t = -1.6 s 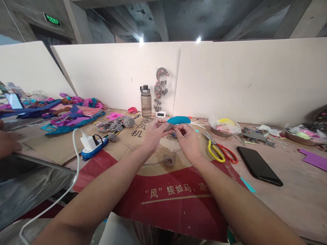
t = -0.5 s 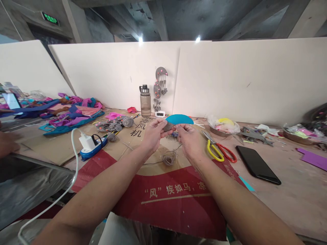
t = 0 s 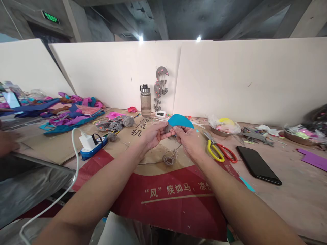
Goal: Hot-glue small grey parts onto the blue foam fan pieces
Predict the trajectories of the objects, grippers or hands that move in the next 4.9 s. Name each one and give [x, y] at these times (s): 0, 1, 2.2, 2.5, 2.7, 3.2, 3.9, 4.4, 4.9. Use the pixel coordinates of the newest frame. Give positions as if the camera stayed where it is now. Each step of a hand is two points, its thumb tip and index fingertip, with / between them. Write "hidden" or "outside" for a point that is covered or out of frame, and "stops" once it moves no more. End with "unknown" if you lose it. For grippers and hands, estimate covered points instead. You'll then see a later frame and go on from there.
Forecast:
blue foam crescent partly wrapped in grey yarn: [179, 122] [166, 121] [167, 119] [166, 118] [160, 116] [144, 110] [140, 111] [144, 112] [148, 113]
right hand: [175, 126]/[174, 130] [175, 129]/[171, 128] [181, 126]/[178, 127] [179, 126]/[177, 127] [176, 128]/[176, 126] [171, 134]/[173, 137] [182, 129]/[182, 133] [183, 131]/[183, 137] [179, 133]/[179, 142]

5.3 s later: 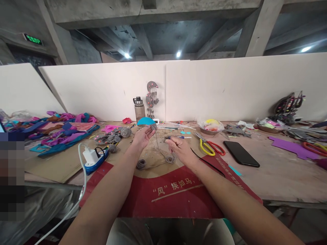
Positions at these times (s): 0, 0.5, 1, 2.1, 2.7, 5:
blue foam crescent partly wrapped in grey yarn: [147, 122] [160, 123] [165, 126] [145, 119] [124, 123] hidden
blue hot glue gun: [168, 138] [168, 138] [168, 138] [168, 138] [168, 138] [174, 124]
loose tangle of grey yarn: [169, 159] [169, 159] [170, 158] [169, 160] [182, 143] [179, 168]
left hand: [149, 126]/[151, 125] [163, 129]/[161, 132] [167, 132]/[166, 133] [148, 123]/[150, 122] [129, 125]/[128, 123] unknown
right hand: [167, 141]/[172, 149] [173, 129]/[170, 129] [174, 129]/[174, 131] [158, 153]/[157, 142] [186, 134]/[173, 130] [173, 136]/[174, 130]

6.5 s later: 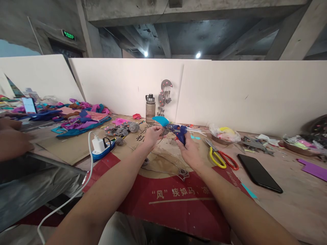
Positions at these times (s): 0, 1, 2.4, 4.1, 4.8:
blue foam crescent partly wrapped in grey yarn: [161, 121] [161, 121] [158, 119] [158, 118] [170, 124]
blue hot glue gun: [178, 131] [178, 131] [181, 130] [186, 131] [177, 143]
right hand: [179, 140]/[179, 132] [178, 140]/[179, 134] [181, 139]/[182, 132] [184, 138]/[184, 138] [169, 136]/[174, 133]

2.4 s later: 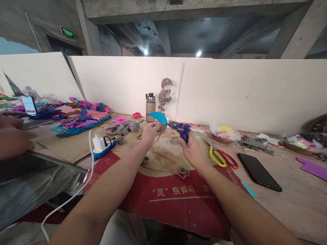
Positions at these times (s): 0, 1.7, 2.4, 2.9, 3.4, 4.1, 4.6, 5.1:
blue foam crescent partly wrapped in grey yarn: [159, 118] [158, 117] [170, 123] stops
blue hot glue gun: [181, 129] [186, 130] [178, 141] stops
left hand: [164, 123]/[160, 127] [162, 123]/[158, 126] [169, 130]/[169, 128] [173, 129]/[171, 130] [173, 129]/[170, 131] [171, 130]/[170, 130] stops
right hand: [182, 138]/[183, 131] [184, 137]/[185, 137] [170, 134]/[175, 132] unknown

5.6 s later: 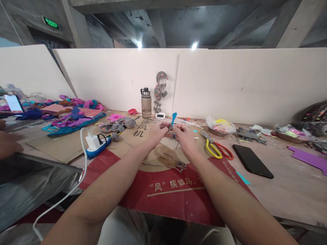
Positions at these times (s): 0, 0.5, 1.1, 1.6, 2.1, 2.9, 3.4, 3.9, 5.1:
blue foam crescent partly wrapped in grey yarn: [174, 118] [178, 122] [178, 122] [175, 121] [152, 109] [136, 104] [149, 108] [158, 116] [166, 115]
blue hot glue gun: [174, 136] [174, 136] [174, 136] [174, 136] [174, 136] [174, 136] [181, 134] hidden [172, 123]
left hand: [171, 129]/[170, 126] [172, 128]/[170, 127] [170, 126]/[168, 125] [167, 123]/[165, 124] [145, 115]/[145, 115] [135, 114]/[135, 112] [142, 116]/[143, 114] [151, 120]/[152, 120] [160, 119]/[158, 120]
right hand: [173, 127]/[174, 129] [174, 127]/[172, 128] [175, 127]/[175, 129] [173, 128]/[174, 130] [165, 138]/[165, 136] [190, 128]/[189, 132] [184, 140]/[186, 138] unknown

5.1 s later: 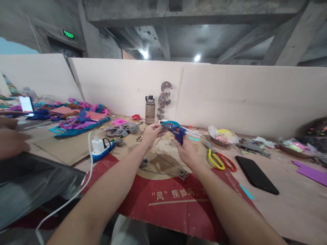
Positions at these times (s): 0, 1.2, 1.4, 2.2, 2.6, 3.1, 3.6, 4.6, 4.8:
blue foam crescent partly wrapped in grey yarn: [170, 123] [172, 124] [171, 122] [168, 121] [168, 121] [165, 119] [165, 120] [179, 127] [180, 126]
blue hot glue gun: [177, 132] [176, 132] [176, 132] [178, 132] [178, 131] [180, 130] [185, 142] [195, 149] [195, 149]
left hand: [164, 126]/[163, 127] [165, 126]/[163, 128] [164, 126]/[162, 127] [162, 124]/[161, 125] [161, 124]/[160, 125] [158, 123]/[157, 124] [157, 123]/[157, 123] [172, 129]/[170, 129] [171, 128]/[169, 129]
right hand: [176, 139]/[176, 134] [175, 139]/[175, 136] [176, 139]/[175, 135] [177, 139]/[177, 135] [177, 139]/[177, 134] [179, 138]/[180, 133] [184, 144]/[189, 146] [176, 133]/[176, 135] [176, 133]/[175, 135]

